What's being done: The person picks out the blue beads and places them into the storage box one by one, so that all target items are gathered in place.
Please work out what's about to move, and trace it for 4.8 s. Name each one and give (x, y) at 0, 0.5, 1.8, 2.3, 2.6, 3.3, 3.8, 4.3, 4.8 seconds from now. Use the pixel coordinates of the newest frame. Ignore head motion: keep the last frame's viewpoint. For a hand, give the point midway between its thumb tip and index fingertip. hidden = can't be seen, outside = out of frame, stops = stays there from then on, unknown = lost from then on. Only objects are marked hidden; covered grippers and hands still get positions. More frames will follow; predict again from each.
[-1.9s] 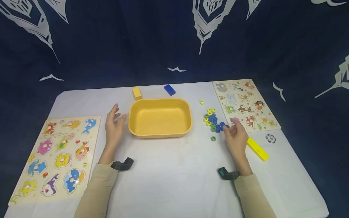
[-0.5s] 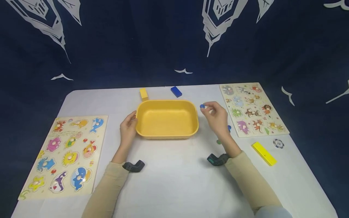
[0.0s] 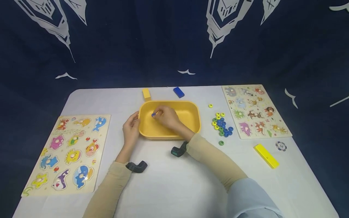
blue bead: (154, 114) (148, 124) stops
blue bead: (226, 134) (226, 134) (226, 134) (227, 134) (228, 125) (159, 111) (149, 119) stops
right hand: (158, 115) (153, 122) (232, 134) (231, 135) (230, 125) (162, 111) (154, 119) (168, 116) (230, 124)

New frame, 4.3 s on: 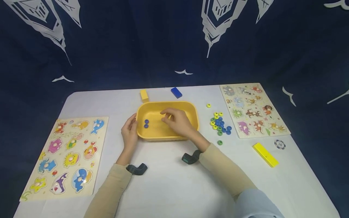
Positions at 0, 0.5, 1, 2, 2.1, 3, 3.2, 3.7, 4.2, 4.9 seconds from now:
blue bead: (228, 132) (228, 132) (228, 132) (188, 112) (176, 112) (151, 122) stops
right hand: (166, 116) (227, 124) (235, 129) (193, 112) (180, 112) (157, 119) (167, 116) (222, 123) (229, 127) (228, 124)

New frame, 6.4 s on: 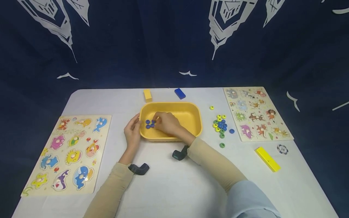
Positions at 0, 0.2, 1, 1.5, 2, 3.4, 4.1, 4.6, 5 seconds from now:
blue bead: (232, 131) (232, 131) (232, 131) (232, 130) (229, 125) (158, 121) stops
right hand: (159, 123) (166, 120) (240, 126) (237, 130) (233, 124) (164, 120) (228, 120) (231, 127) (229, 129)

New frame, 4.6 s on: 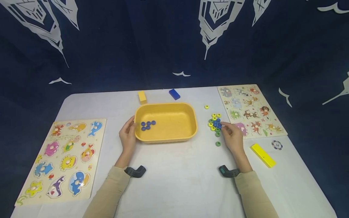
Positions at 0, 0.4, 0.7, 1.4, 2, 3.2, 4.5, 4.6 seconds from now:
blue bead: (220, 127) (220, 128) (221, 125) (165, 118) (152, 126) stops
blue bead: (220, 124) (220, 124) (220, 124) (220, 124) (220, 124) hidden (200, 114) (190, 114)
right hand: (225, 125) (224, 127) (224, 124) (171, 118) (157, 125) (226, 119) (203, 115) (193, 114)

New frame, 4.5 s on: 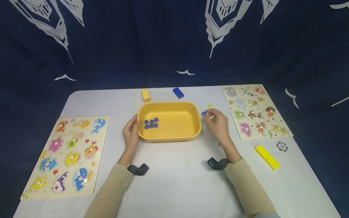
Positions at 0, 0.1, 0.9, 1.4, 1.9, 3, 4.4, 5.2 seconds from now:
blue bead: (204, 114) (194, 113) (160, 120) stops
blue bead: (221, 127) (221, 127) (221, 127) (221, 127) (221, 127) (208, 114) (159, 125) (159, 125)
right hand: (207, 114) (197, 113) (165, 119) (177, 111) (227, 119) (211, 114) (168, 119) (229, 115)

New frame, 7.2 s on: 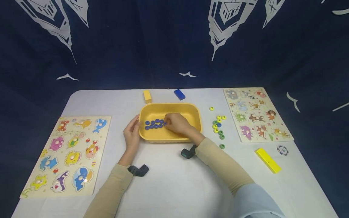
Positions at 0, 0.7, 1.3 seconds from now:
right hand: (169, 124) (207, 117) (226, 122)

